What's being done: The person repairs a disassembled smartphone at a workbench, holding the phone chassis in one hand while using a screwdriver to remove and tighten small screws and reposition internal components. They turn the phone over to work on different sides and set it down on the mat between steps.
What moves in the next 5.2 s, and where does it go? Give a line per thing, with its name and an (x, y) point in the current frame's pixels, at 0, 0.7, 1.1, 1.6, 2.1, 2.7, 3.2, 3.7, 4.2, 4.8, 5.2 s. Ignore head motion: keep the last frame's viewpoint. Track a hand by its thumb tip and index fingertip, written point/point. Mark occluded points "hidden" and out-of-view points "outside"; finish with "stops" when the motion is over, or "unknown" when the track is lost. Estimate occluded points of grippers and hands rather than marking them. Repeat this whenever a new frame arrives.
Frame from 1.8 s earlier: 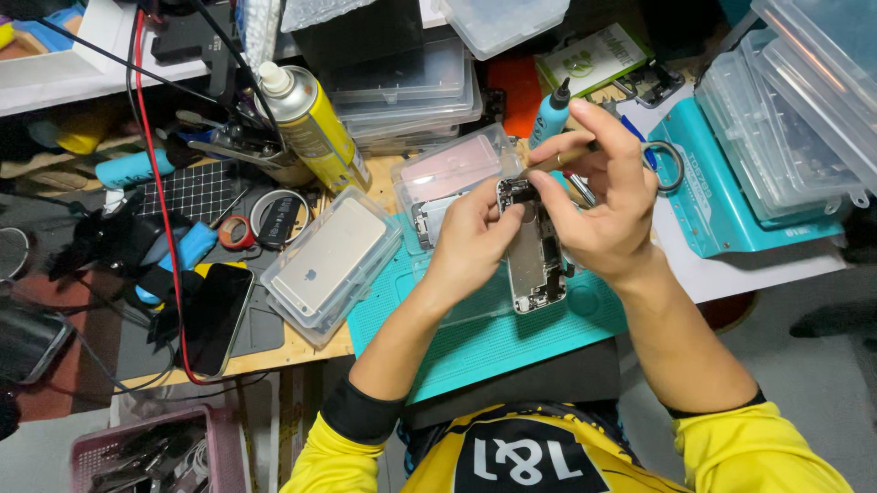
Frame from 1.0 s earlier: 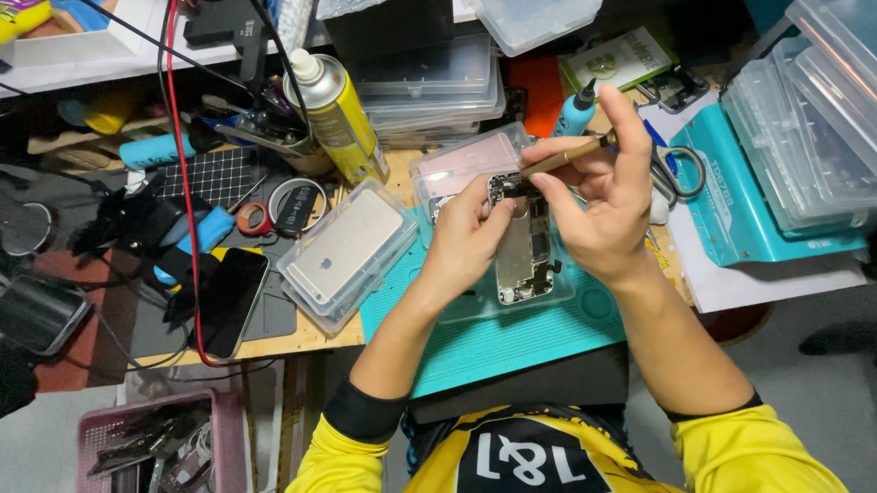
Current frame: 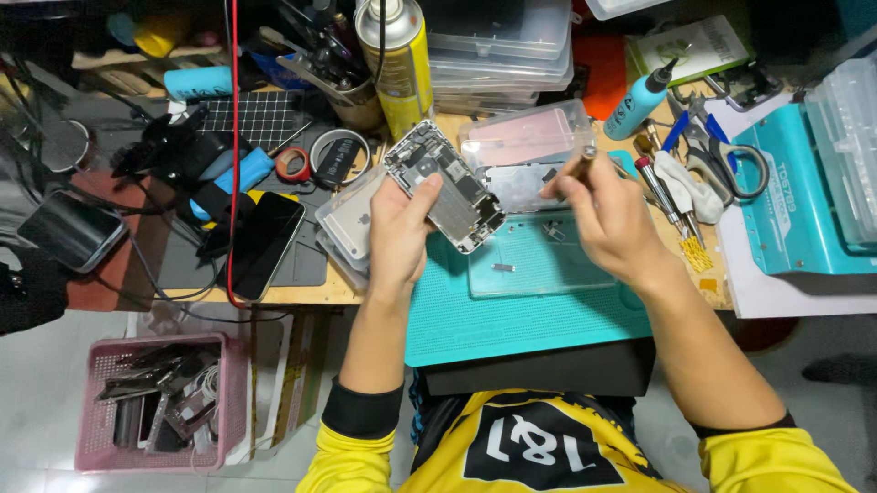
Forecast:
opened silver phone chassis: (444, 186) (549, 166) (544, 165) (535, 165) (526, 169) (521, 179) (534, 173) (539, 183) (428, 170) (424, 186) (517, 182)
bronze precision screwdriver: (577, 167) (645, 174) (644, 170) (583, 171) (576, 164) (581, 164) (605, 172) (620, 169) (656, 178) (557, 169) (599, 165)
phone logic board: (462, 178) (574, 157) (570, 155) (552, 146) (542, 150) (536, 161) (554, 155) (574, 152) (607, 160) (523, 175) hidden
left hand: (434, 179)/(435, 161) (559, 170)/(565, 147) (562, 168)/(567, 143) (549, 164)/(544, 155) (539, 174)/(531, 161) (523, 172)/(530, 164) (535, 162)/(544, 152) (531, 158)/(536, 160) (427, 169)/(417, 144) (420, 181)/(401, 151) (515, 180)/(505, 143)
right hand: (568, 176)/(567, 175) (607, 184)/(612, 171) (603, 184)/(613, 164) (566, 178)/(581, 160) (558, 175)/(575, 156) (557, 191)/(578, 171) (581, 197)/(595, 161) (601, 183)/(609, 152) (634, 192)/(644, 172) (560, 179)/(554, 159) (571, 169)/(571, 157)

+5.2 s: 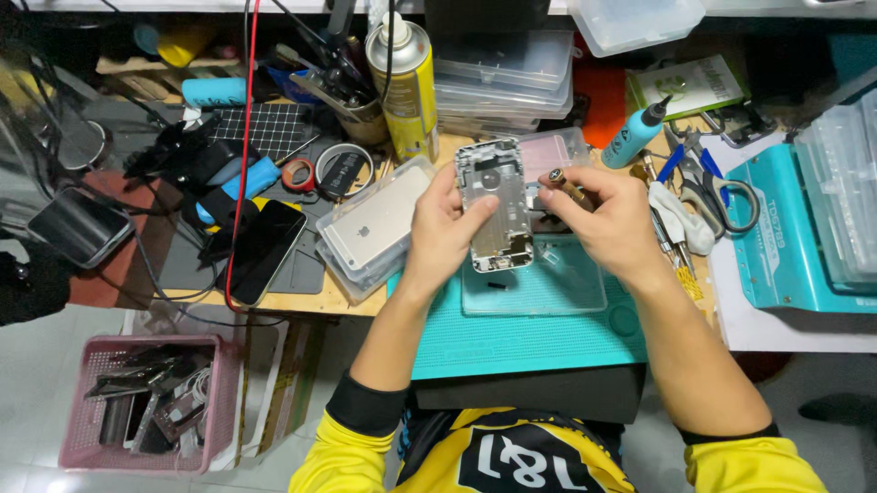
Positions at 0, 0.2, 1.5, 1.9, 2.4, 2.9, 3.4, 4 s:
opened silver phone chassis: (495, 205) (547, 212) (522, 236) (523, 240) (514, 247) (510, 225) (508, 217) (517, 226)
bronze precision screwdriver: (574, 193) (615, 193) (655, 191) (631, 209) (600, 221) (597, 227) (588, 219) (598, 225)
left hand: (492, 204)/(484, 166) (545, 200)/(540, 156) (525, 194)/(550, 191) (527, 205)/(539, 161) (520, 211)/(546, 184) (524, 221)/(545, 183) (517, 206)/(532, 168) (526, 217)/(546, 181)
right hand: (547, 196)/(548, 184) (579, 201)/(584, 204) (707, 154)/(644, 174) (617, 213)/(629, 197) (586, 219)/(587, 203) (582, 221)/(584, 210) (564, 214)/(565, 197) (580, 220)/(575, 206)

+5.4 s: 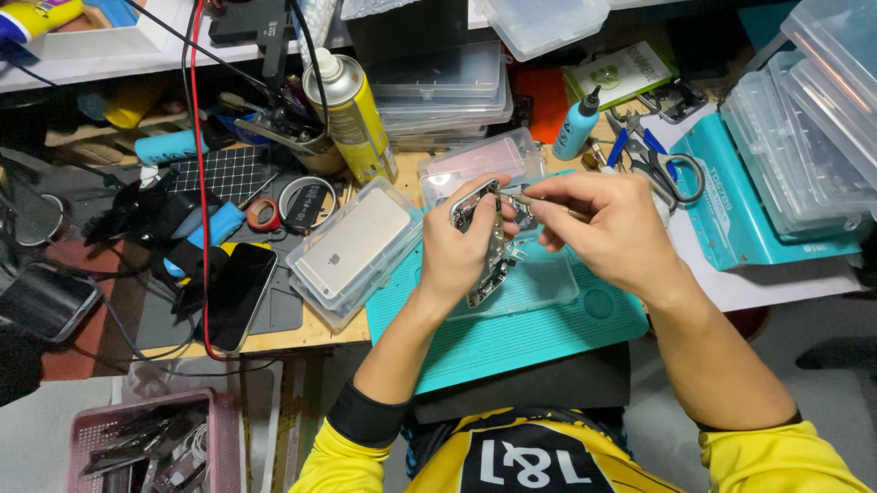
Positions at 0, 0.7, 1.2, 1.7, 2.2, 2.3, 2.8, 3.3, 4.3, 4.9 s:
opened silver phone chassis: (485, 242) (398, 263) (385, 279) (467, 256) (511, 266) (511, 266) (514, 269) (509, 273) (513, 248) (512, 239)
bronze precision screwdriver: (555, 208) (552, 213) (482, 227) (586, 181) (585, 196) (584, 199) (566, 209) (539, 198) (559, 154) (549, 153)
left hand: (492, 196)/(507, 178) (380, 216)/(398, 194) (364, 231)/(386, 209) (461, 202)/(483, 180) (510, 209)/(533, 186) (510, 211)/(533, 188) (525, 211)/(535, 193) (513, 209)/(529, 208) (519, 182)/(532, 173) (519, 177)/(529, 167)
right hand: (539, 207)/(531, 195) (543, 229)/(521, 208) (477, 241)/(485, 244) (561, 192)/(568, 179) (561, 205)/(610, 162) (561, 206)/(606, 164) (535, 205)/(580, 174) (535, 208)/(540, 148) (542, 173)/(539, 107) (534, 170)/(552, 104)

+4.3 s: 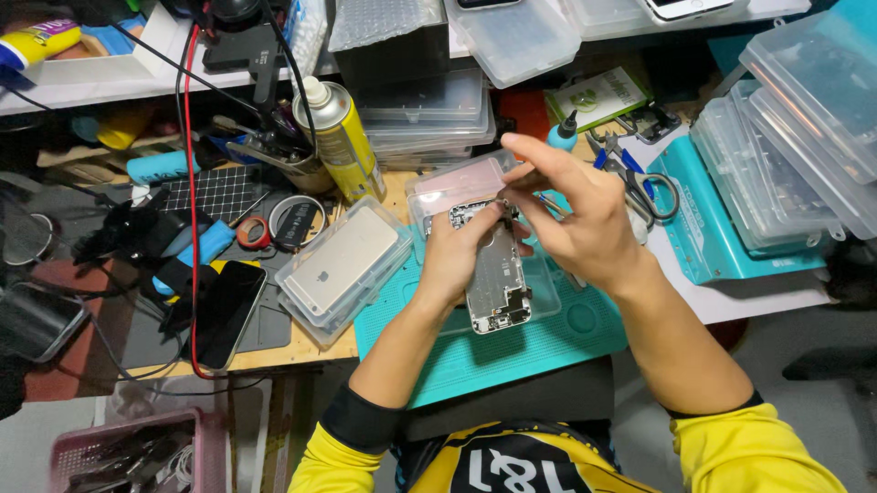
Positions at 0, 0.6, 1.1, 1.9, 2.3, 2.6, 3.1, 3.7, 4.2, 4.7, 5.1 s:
opened silver phone chassis: (493, 266) (492, 257) (488, 261) (482, 259) (479, 259) (479, 258) (475, 257) (475, 254) stops
bronze precision screwdriver: (529, 181) (521, 181) (516, 186) (516, 177) (509, 182) (512, 177) (508, 176) (510, 176) (520, 168) stops
left hand: (497, 204)/(509, 196) (497, 200)/(507, 190) (496, 200)/(499, 188) (487, 208)/(498, 205) (484, 199)/(488, 192) (484, 204)/(493, 198) (479, 206)/(489, 205) (478, 200)/(490, 204) (481, 197)/(492, 195) (486, 191)/(489, 184) (486, 198)/(495, 192)
right hand: (515, 198)/(509, 140) (508, 194)/(520, 138) (503, 199)/(528, 146) (494, 193)/(520, 132) (491, 194)/(518, 136) (490, 193)/(515, 130) (491, 191)/(513, 132) (490, 187)/(513, 133) (497, 182)/(531, 129) stops

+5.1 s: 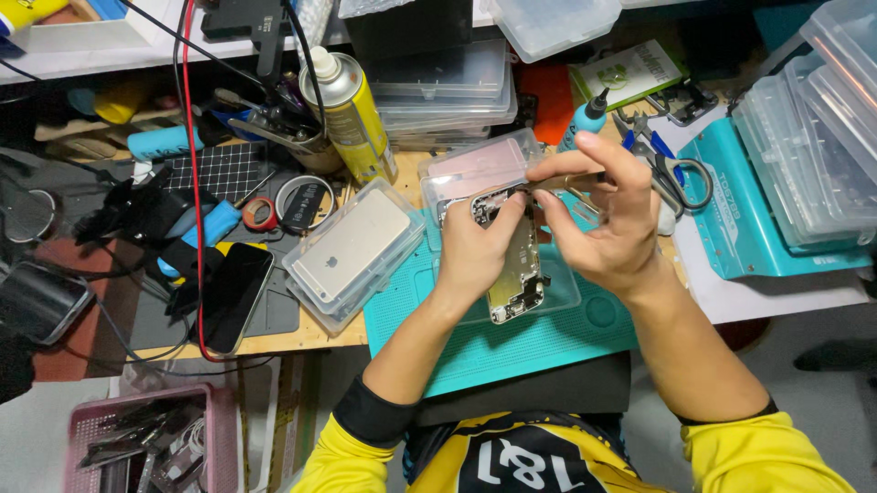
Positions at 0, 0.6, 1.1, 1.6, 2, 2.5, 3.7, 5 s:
opened silver phone chassis: (508, 256) (500, 250) (486, 245) (478, 251) (434, 264) (438, 283) (491, 265) (474, 263)
bronze precision screwdriver: (569, 181) (562, 169) (539, 162) (550, 165) (556, 193) (567, 191) (589, 233) hidden
metal tweezers: hidden hidden hidden hidden hidden hidden (604, 263) (530, 204)
left hand: (520, 201)/(529, 194) (510, 195)/(524, 192) (494, 191)/(505, 190) (485, 193)/(502, 188) (428, 208)/(450, 201) (434, 225)/(456, 217) (496, 200)/(518, 196) (482, 208)/(504, 202)
right hand: (539, 192)/(588, 137) (525, 183)/(578, 120) (511, 180)/(552, 118) (523, 184)/(588, 112) (541, 210)/(537, 202) (556, 196)/(551, 198) (580, 200)/(589, 206) (529, 204)/(510, 180)

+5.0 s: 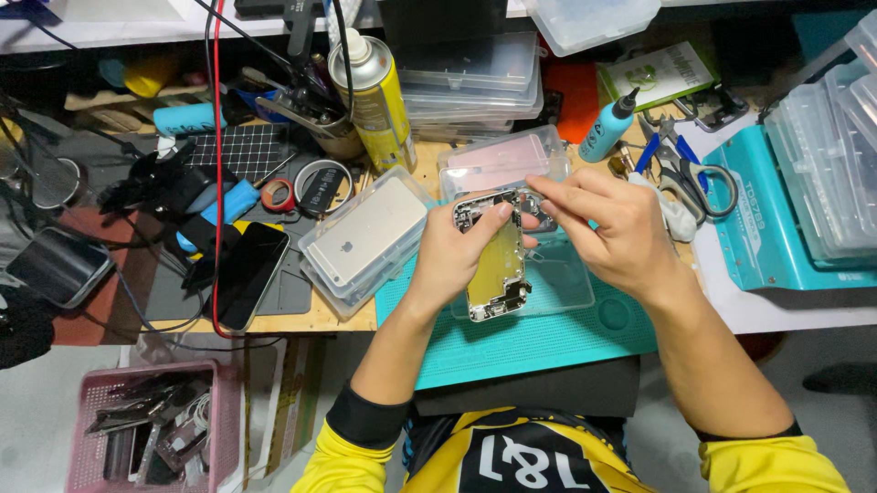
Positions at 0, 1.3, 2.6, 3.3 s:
opened silver phone chassis: (492, 256) (482, 261) (417, 276) (454, 257)
metal tweezers: (551, 203) (537, 207) (512, 250) (511, 277)
left hand: (504, 205)/(525, 200) (496, 212)/(516, 208) (412, 234)/(419, 215) (453, 208)/(463, 191)
right hand: (550, 203)/(533, 179) (541, 211)/(526, 190) (521, 262)/(512, 249) (523, 284)/(509, 273)

